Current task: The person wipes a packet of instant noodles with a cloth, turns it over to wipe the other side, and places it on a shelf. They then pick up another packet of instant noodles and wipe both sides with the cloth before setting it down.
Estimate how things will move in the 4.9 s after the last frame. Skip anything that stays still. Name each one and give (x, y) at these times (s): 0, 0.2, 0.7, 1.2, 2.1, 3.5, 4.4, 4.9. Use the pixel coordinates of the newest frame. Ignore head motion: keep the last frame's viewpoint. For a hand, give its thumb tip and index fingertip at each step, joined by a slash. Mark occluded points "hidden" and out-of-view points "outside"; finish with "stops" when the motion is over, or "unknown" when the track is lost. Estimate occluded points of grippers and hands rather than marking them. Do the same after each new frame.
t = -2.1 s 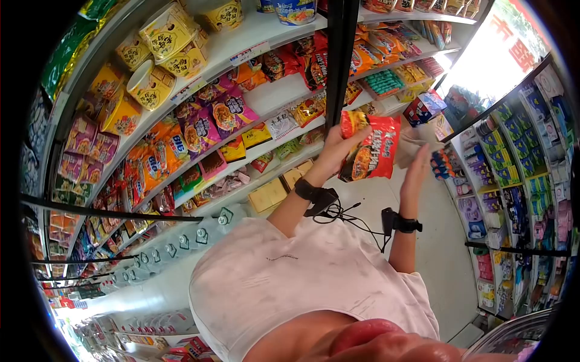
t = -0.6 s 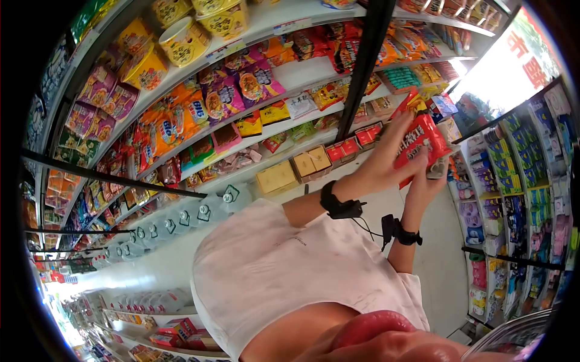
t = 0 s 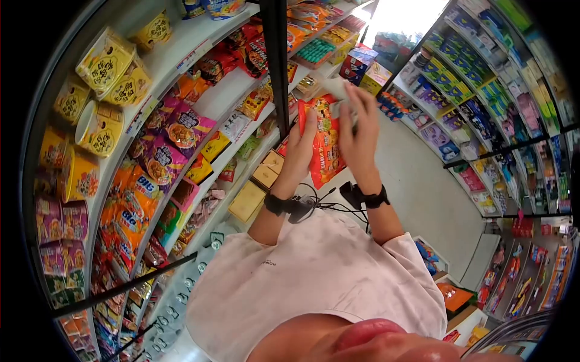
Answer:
red instant noodle packet: (324, 140) (307, 150) (306, 138) (356, 148) (436, 188) (416, 167) (401, 192) (447, 255)
grey cloth: (338, 91) (315, 112) (346, 136) (400, 168) (455, 213) (426, 208) (400, 240) (419, 286)
left hand: (309, 110)/(325, 108) (303, 116)/(316, 116) (273, 112)/(289, 116) (349, 137)/(343, 122) (443, 178)/(436, 160) (386, 143)/(401, 138) (396, 191)/(397, 173) (442, 256)/(447, 239)
right hand: (343, 110)/(345, 86) (317, 127)/(314, 101) (331, 139)/(338, 119) (381, 167)/(397, 143) (441, 211)/(451, 192) (431, 202)/(426, 192) (414, 227)/(407, 221) (420, 277)/(423, 265)

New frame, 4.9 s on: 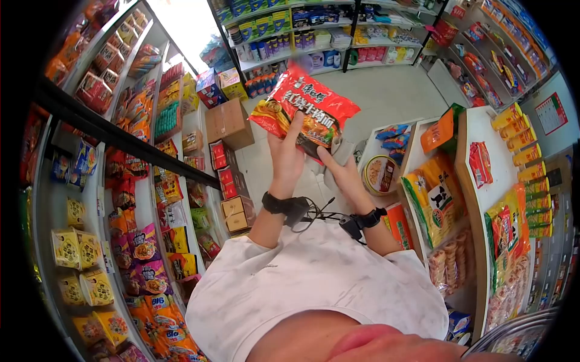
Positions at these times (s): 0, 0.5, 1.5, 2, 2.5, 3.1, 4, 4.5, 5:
red instant noodle packet: (304, 110) (378, 131) (348, 137) (326, 143) (367, 139) (455, 137) (485, 158) stops
grey cloth: (341, 154) (427, 130) (392, 120) (371, 123) (405, 131) (473, 183) (497, 172) (477, 167) (487, 151)
left hand: (296, 116)/(289, 103) (386, 142)/(377, 128) (327, 106)/(336, 114) (305, 115)/(315, 121) (354, 109)/(364, 113) (455, 105)/(460, 113) (491, 158)/(489, 137) (486, 143)/(486, 125) (404, 111)/(407, 108)
right hand: (322, 148)/(322, 139) (427, 130)/(417, 128) (379, 111)/(382, 107) (357, 124)/(368, 114) (401, 124)/(404, 119) (468, 173)/(470, 165) (488, 172)/(503, 169) (475, 179)/(486, 162) (481, 151)/(483, 141)

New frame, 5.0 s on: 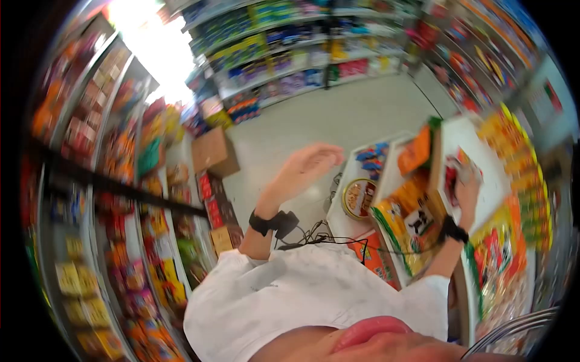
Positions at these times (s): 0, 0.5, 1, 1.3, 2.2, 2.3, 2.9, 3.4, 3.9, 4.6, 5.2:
red instant noodle packet: (113, 230) (113, 230) (113, 230) (113, 230) (113, 230) (113, 230) (113, 230) (113, 230) (111, 226) (123, 226) (130, 190)
grey cloth: (468, 172) (339, 184) (170, 199) (162, 185) (144, 197) (142, 204) (126, 231) (126, 229) (123, 229) (123, 206) (142, 164)
left hand: (332, 159)/(340, 151) (186, 204)/(194, 197) (166, 219)/(167, 211) (157, 205)/(156, 203) (140, 204)/(140, 199) (137, 213)/(138, 209) (121, 247)/(119, 245) (122, 243)/(123, 243) (116, 239)/(116, 242) (121, 236)/(123, 231) (124, 198)/(122, 196)
right hand: (460, 172)/(463, 160) (444, 165)/(459, 153) (169, 188)/(174, 180) (156, 171)/(160, 167) (139, 193)/(143, 197) (136, 199)/(139, 203) (122, 224)/(124, 227) (120, 223)/(122, 227) (111, 217)/(115, 222) (120, 214)/(124, 215) (136, 168)/(138, 165)

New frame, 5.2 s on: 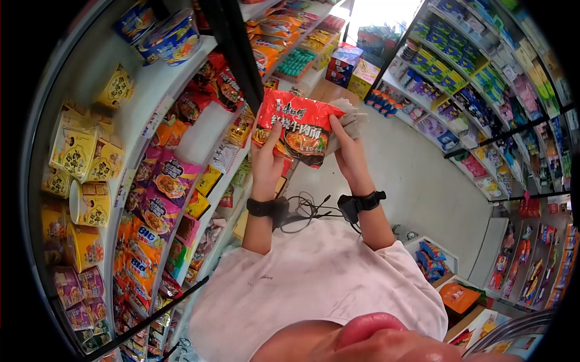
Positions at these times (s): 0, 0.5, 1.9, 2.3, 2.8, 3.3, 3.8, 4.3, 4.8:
red instant noodle packet: (295, 128) (367, 179) (321, 181) (308, 182) (330, 214) (340, 211) (336, 221) (306, 209) (309, 212)
grey cloth: (346, 122) (408, 173) (366, 200) (361, 208) (360, 181) (390, 183) (398, 196) (429, 346) (425, 354)
left hand: (277, 126)/(269, 111) (343, 171)/(327, 148) (286, 176)/(286, 155) (268, 175)/(268, 153) (333, 205)/(333, 180) (319, 181)/(325, 175) (311, 187)/(327, 176) (276, 178)/(289, 166) (274, 179)/(289, 168)
right hand: (337, 118)/(334, 110) (396, 168)/(394, 157) (344, 198)/(348, 186) (351, 196)/(349, 182) (347, 189)/(354, 167) (376, 181)/(380, 163) (404, 187)/(390, 171) outside outside

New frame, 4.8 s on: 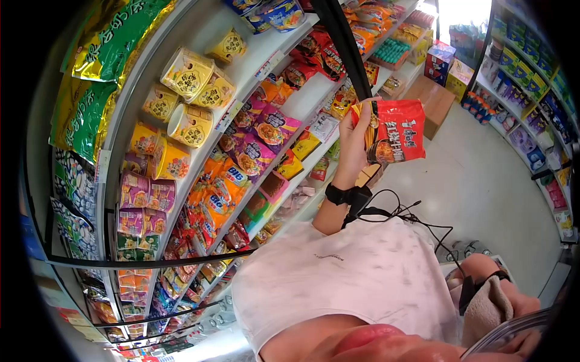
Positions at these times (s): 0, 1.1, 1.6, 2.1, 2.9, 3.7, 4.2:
red instant noodle packet: (391, 131) (392, 132) (388, 124) (375, 123) (373, 121) (371, 124) (397, 139)
grey cloth: (487, 310) (490, 309) (486, 316) (498, 309) (495, 316) (471, 324) (486, 134)
left hand: (365, 103)/(378, 100) (369, 105)/(381, 102) (353, 104)/(360, 100) (338, 107)/(344, 103) (334, 104)/(341, 98) (332, 107)/(339, 101) (367, 110)/(379, 105)

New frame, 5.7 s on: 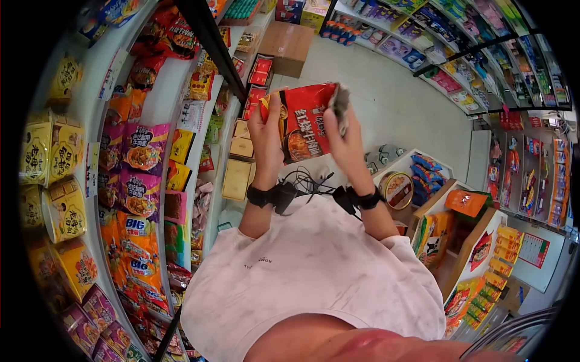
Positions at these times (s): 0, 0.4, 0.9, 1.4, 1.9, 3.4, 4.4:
red instant noodle packet: (302, 122) (351, 120) (410, 135) (440, 167) (434, 155) (444, 128) (435, 138)
grey cloth: (341, 106) (387, 132) (441, 154) (460, 168) (454, 167) (448, 161) (456, 160)
left hand: (274, 94)/(283, 92) (318, 92)/(323, 90) (376, 110)/(382, 106) (430, 163)/(427, 151) (422, 149)/(418, 138) (426, 122)/(414, 116) (434, 131)/(426, 120)
right hand: (322, 113)/(330, 93) (377, 137)/(388, 118) (445, 154)/(438, 142) (457, 174)/(464, 162) (453, 165)/(446, 159) (440, 149)/(452, 135) (460, 151)/(452, 148)

